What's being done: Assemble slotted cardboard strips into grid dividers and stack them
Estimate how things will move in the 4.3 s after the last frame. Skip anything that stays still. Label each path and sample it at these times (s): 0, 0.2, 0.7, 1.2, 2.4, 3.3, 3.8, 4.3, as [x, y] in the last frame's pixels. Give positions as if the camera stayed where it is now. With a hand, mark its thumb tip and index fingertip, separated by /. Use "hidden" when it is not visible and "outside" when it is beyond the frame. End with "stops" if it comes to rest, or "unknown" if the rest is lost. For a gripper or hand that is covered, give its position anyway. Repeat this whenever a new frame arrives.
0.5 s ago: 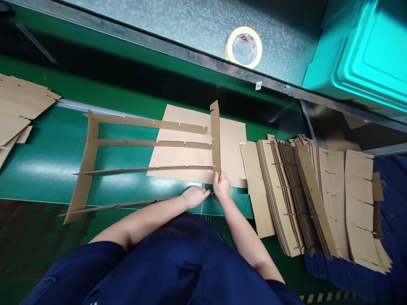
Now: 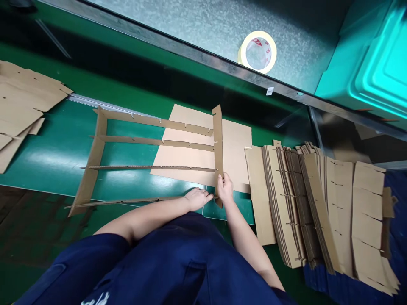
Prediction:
cardboard grid divider: [151, 156] [153, 155] [153, 156] [152, 155] [142, 160] stops
slotted cardboard strip: [219, 154] [218, 152] [218, 154] [218, 151] [213, 153] stops
left hand: [206, 199]/[210, 198] [206, 199]/[210, 198] [211, 175]/[215, 169] [213, 167]/[213, 163] [199, 128]/[204, 127] [204, 126]/[216, 121] [203, 128]/[214, 121] [211, 136]/[213, 132]
right hand: [221, 175]/[218, 176] [221, 175]/[218, 176] [219, 176]/[219, 175] [220, 162]/[224, 158] [217, 154]/[217, 154] stops

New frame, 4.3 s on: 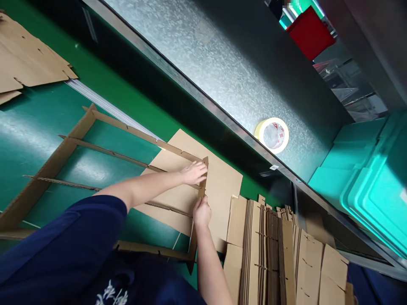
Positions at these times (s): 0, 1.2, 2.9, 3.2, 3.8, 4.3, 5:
cardboard grid divider: [118, 173] [119, 174] [141, 178] [141, 178] [141, 178] [134, 179] [135, 179]
slotted cardboard strip: [199, 205] [197, 213] [167, 230] stops
slotted cardboard strip: hidden hidden outside outside [186, 197] [187, 192] [181, 193]
left hand: [204, 178]/[206, 173] [204, 178]/[208, 168] outside unknown

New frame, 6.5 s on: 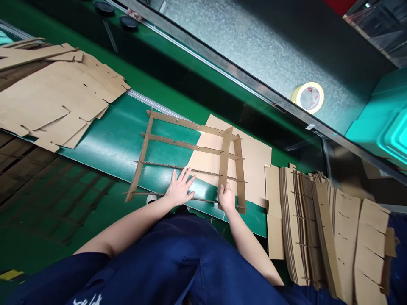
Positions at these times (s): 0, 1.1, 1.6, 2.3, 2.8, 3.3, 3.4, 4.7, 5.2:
slotted cardboard strip: [225, 164] [223, 165] [223, 162] [221, 167] [223, 168] [222, 169] [222, 169] [219, 159] [220, 155]
right hand: [223, 185]/[223, 187] [225, 177]/[225, 176] [222, 167]/[223, 171] [223, 151]/[223, 149] [226, 131]/[229, 130] [223, 129]/[222, 130] [221, 130]/[221, 131] [222, 195]/[224, 189] [210, 192]/[215, 183]

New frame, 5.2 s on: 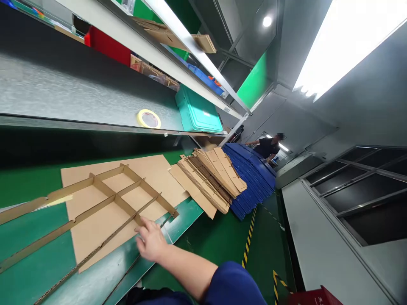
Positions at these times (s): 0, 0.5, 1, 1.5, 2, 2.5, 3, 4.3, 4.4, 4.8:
cardboard grid divider: [95, 227] [95, 227] [95, 227] [84, 237] [82, 236] [82, 236] [80, 237] [73, 242] [68, 243] [60, 250]
slotted cardboard strip: hidden outside [81, 238] [98, 220] [92, 224] [93, 222] [89, 227] [91, 236] [91, 234] [99, 232]
right hand: [137, 242]/[135, 229] [116, 233]/[114, 211] [141, 237]/[151, 238] [114, 245]/[123, 250] [114, 247]/[121, 251] [113, 250]/[120, 251] [88, 232]/[94, 222] [64, 219]/[72, 202] [59, 212]/[67, 195] [58, 205]/[59, 194]

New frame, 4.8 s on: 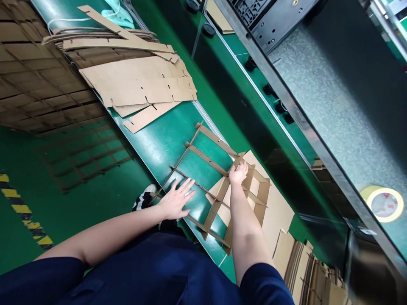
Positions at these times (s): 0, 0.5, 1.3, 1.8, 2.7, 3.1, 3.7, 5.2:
slotted cardboard strip: hidden hidden hidden hidden [171, 124] [212, 211] [218, 178] [205, 172]
left hand: [192, 211]/[197, 192] [192, 212]/[197, 192] [192, 211]/[197, 192] [193, 203]/[198, 185] [149, 135]/[150, 112] [159, 174]/[169, 188] [180, 201]/[186, 184] [179, 202]/[186, 185]
right hand: [235, 166]/[239, 162] [240, 158]/[238, 158] [235, 157]/[243, 152] [233, 168]/[238, 162] [237, 211]/[258, 204] [239, 212]/[240, 211] [207, 195]/[205, 203] [201, 180]/[210, 174]

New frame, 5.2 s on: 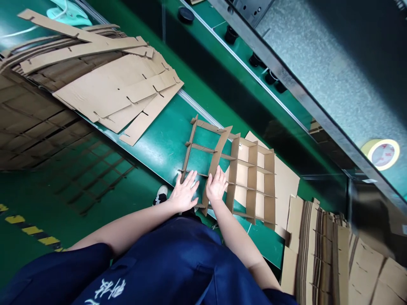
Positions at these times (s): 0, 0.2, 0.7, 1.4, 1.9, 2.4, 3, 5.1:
cardboard grid divider: [228, 171] [229, 171] [227, 169] [227, 168] [227, 168] [226, 168] [237, 177] [23, 214]
slotted cardboard strip: [270, 188] [270, 188] [270, 188] [270, 188] [270, 188] [270, 188] [279, 191] [48, 182]
slotted cardboard strip: [252, 182] [252, 182] [252, 182] [252, 182] [252, 182] [252, 182] [256, 185] [74, 187]
slotted cardboard strip: [233, 174] [233, 174] [233, 174] [233, 174] [233, 174] [233, 174] [236, 179] [44, 208]
slotted cardboard strip: [214, 165] [212, 169] [211, 168] [210, 171] [211, 172] [209, 172] [214, 173] outside
right hand: [213, 174]/[219, 166] [218, 156]/[225, 149] [218, 146]/[219, 142] [217, 147]/[224, 138] [216, 146]/[220, 134] [238, 152]/[244, 145] [277, 200]/[284, 196] [99, 171]/[104, 170]

